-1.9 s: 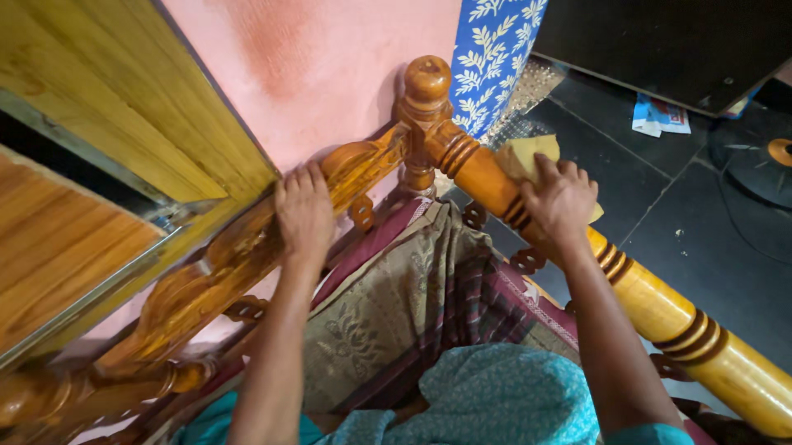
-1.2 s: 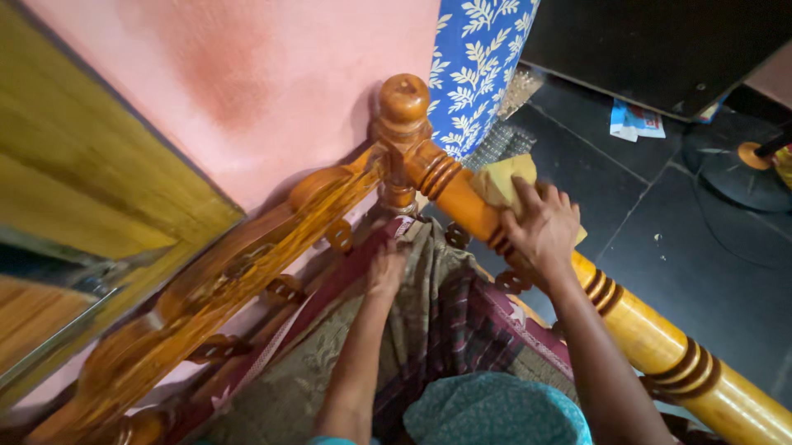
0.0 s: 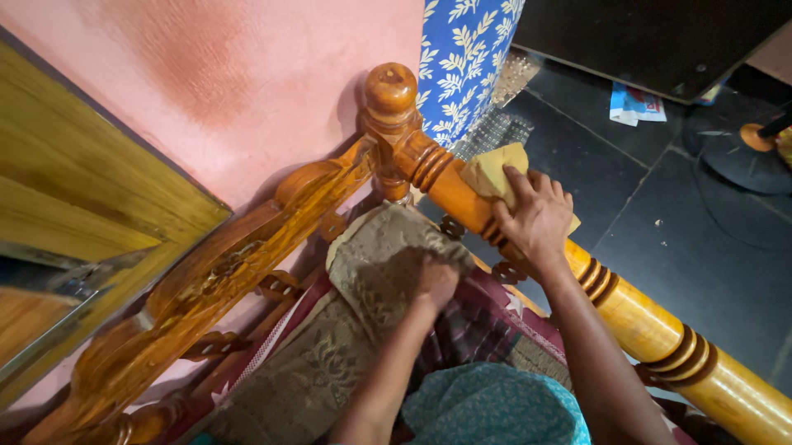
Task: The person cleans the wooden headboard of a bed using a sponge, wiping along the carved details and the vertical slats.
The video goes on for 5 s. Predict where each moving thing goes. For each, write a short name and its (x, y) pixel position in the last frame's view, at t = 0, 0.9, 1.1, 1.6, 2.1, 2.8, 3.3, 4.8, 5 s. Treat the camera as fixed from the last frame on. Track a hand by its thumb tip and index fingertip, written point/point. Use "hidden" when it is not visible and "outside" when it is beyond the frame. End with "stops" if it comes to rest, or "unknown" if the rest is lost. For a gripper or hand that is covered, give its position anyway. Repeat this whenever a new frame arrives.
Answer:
yellow sponge: (511, 184) (516, 179) (516, 179) (456, 228) (444, 239) (468, 266) (478, 252) (448, 156) (453, 162)
left hand: (450, 271)/(451, 269) (469, 254)/(454, 241) (464, 257)/(458, 233) (369, 191)/(359, 153) (318, 193)/(318, 161) (326, 194)/(313, 172) stops
right hand: (498, 200)/(508, 167) (503, 201)/(512, 164) (502, 199)/(512, 163) (453, 249)/(436, 218) (434, 254)/(422, 227) (461, 280)/(462, 270) (484, 275)/(484, 243) (433, 170)/(437, 143) (450, 176)/(464, 146)

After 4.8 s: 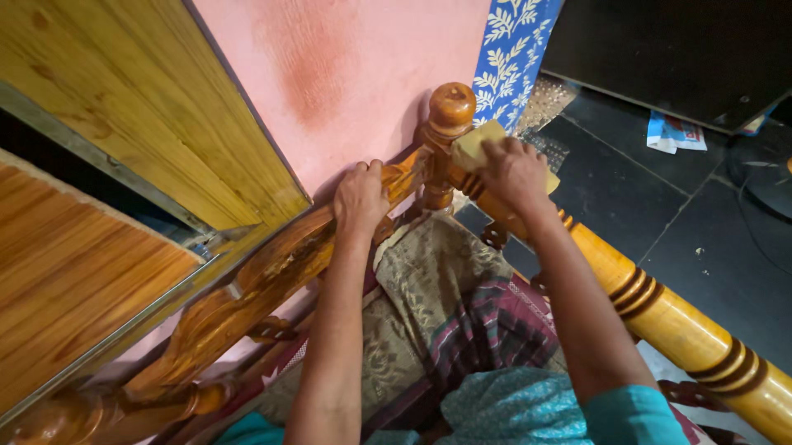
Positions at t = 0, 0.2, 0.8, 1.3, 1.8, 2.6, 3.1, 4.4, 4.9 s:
yellow sponge: (497, 157) (501, 162) (508, 160) (482, 166) (504, 150) (475, 172) (435, 156) (477, 178) (431, 165)
right hand: (483, 169)/(487, 145) (498, 175)/(511, 149) (485, 172)/(495, 153) (472, 187)/(463, 165) (499, 150)/(498, 130) (469, 193)/(457, 163) (435, 182)/(421, 151) (476, 195)/(468, 164) (430, 164)/(433, 145)

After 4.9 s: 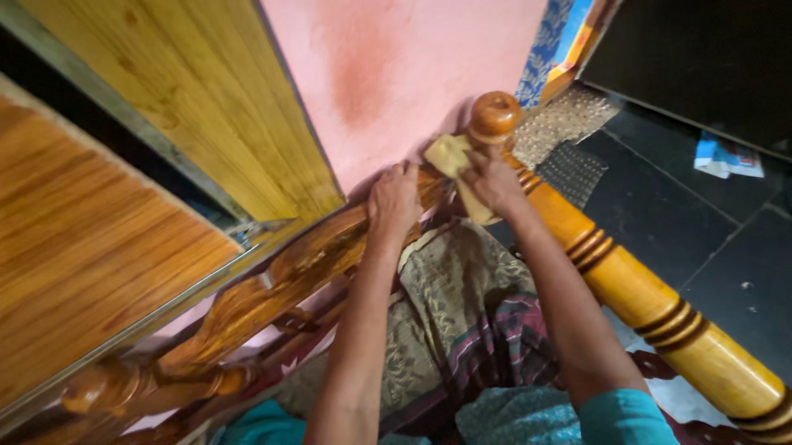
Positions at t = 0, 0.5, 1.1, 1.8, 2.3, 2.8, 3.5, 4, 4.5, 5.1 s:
yellow sponge: (463, 173) (492, 225) (443, 217) (446, 226) (424, 245) (450, 179) (425, 186) (473, 183) (526, 193) (573, 195)
left hand: (411, 200)/(408, 168) (411, 191)/(411, 174) (414, 195)/(413, 175) (412, 189)/(411, 176) (414, 191)/(410, 175) (381, 218)/(381, 182) (368, 238)/(372, 196) (366, 225)/(376, 191) (361, 219)/(366, 194) (359, 222)/(364, 189)
right hand: (462, 172)/(466, 153) (485, 219)/(487, 214) (443, 216)/(456, 195) (448, 219)/(458, 207) (439, 230)/(428, 230) (443, 174)/(454, 149) (418, 212)/(413, 174) (453, 204)/(462, 174) (514, 212)/(516, 185) (565, 187)/(572, 179)

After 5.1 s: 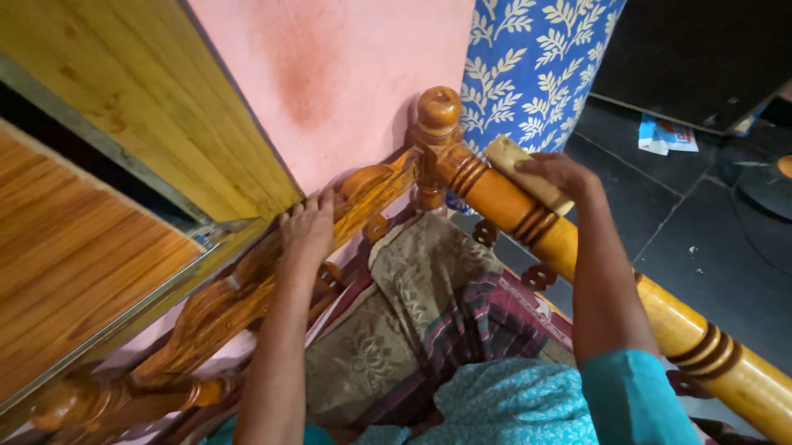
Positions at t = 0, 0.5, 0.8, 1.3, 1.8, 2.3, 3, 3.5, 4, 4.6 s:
yellow sponge: (527, 174) (557, 197) (557, 199) (585, 219) (637, 258) (665, 277) (558, 201) (511, 158) (478, 181) (534, 203)
right hand: (518, 166)/(526, 159) (548, 189)/(551, 191) (546, 192)/(549, 192) (575, 214)/(586, 205) (631, 251)/(637, 247) (660, 267)/(667, 263) (551, 200)/(565, 180) (489, 168)/(505, 145) (468, 194)/(462, 168) (518, 228)/(526, 191)

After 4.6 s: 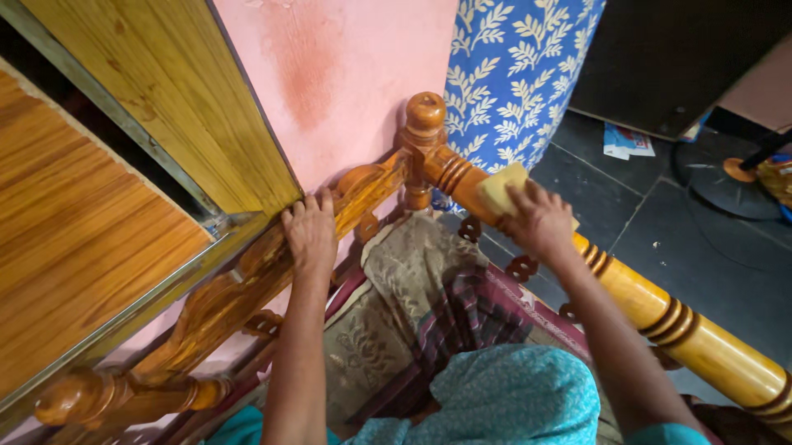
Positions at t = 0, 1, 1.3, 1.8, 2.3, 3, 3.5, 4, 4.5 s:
yellow sponge: (517, 197) (673, 285) (735, 320) (647, 263) (557, 200) (471, 183) (472, 201) (545, 238) (610, 245)
right hand: (504, 221)/(509, 186) (659, 278)/(666, 278) (693, 299)/(705, 296) (636, 260)/(652, 246) (536, 206)/(554, 185) (463, 201)/(452, 175) (471, 220)/(450, 197) (524, 267)/(523, 231) (598, 245)/(615, 219)

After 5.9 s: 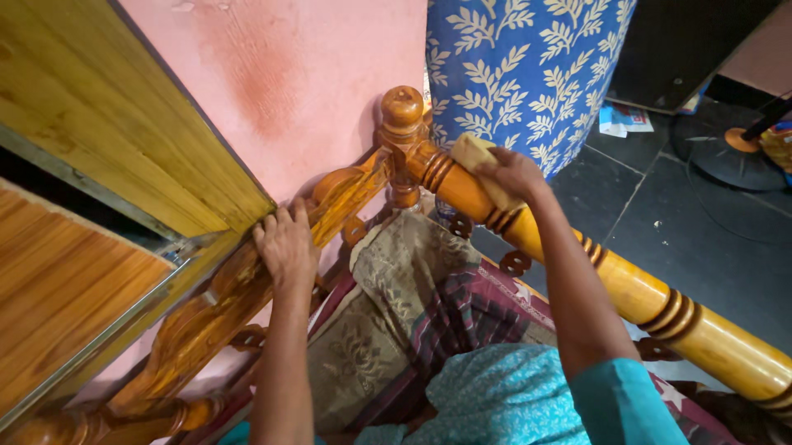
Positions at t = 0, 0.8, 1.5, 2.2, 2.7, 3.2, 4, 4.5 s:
yellow sponge: (485, 171) (741, 311) outside (619, 234) (535, 188) (519, 229) (547, 196) (515, 175)
right hand: (478, 168)/(489, 148) (709, 297)/(718, 291) (775, 337)/outside (597, 236)/(617, 218) (513, 191)/(534, 171) (507, 262)/(499, 222) (540, 190)/(535, 182) (507, 171)/(516, 163)

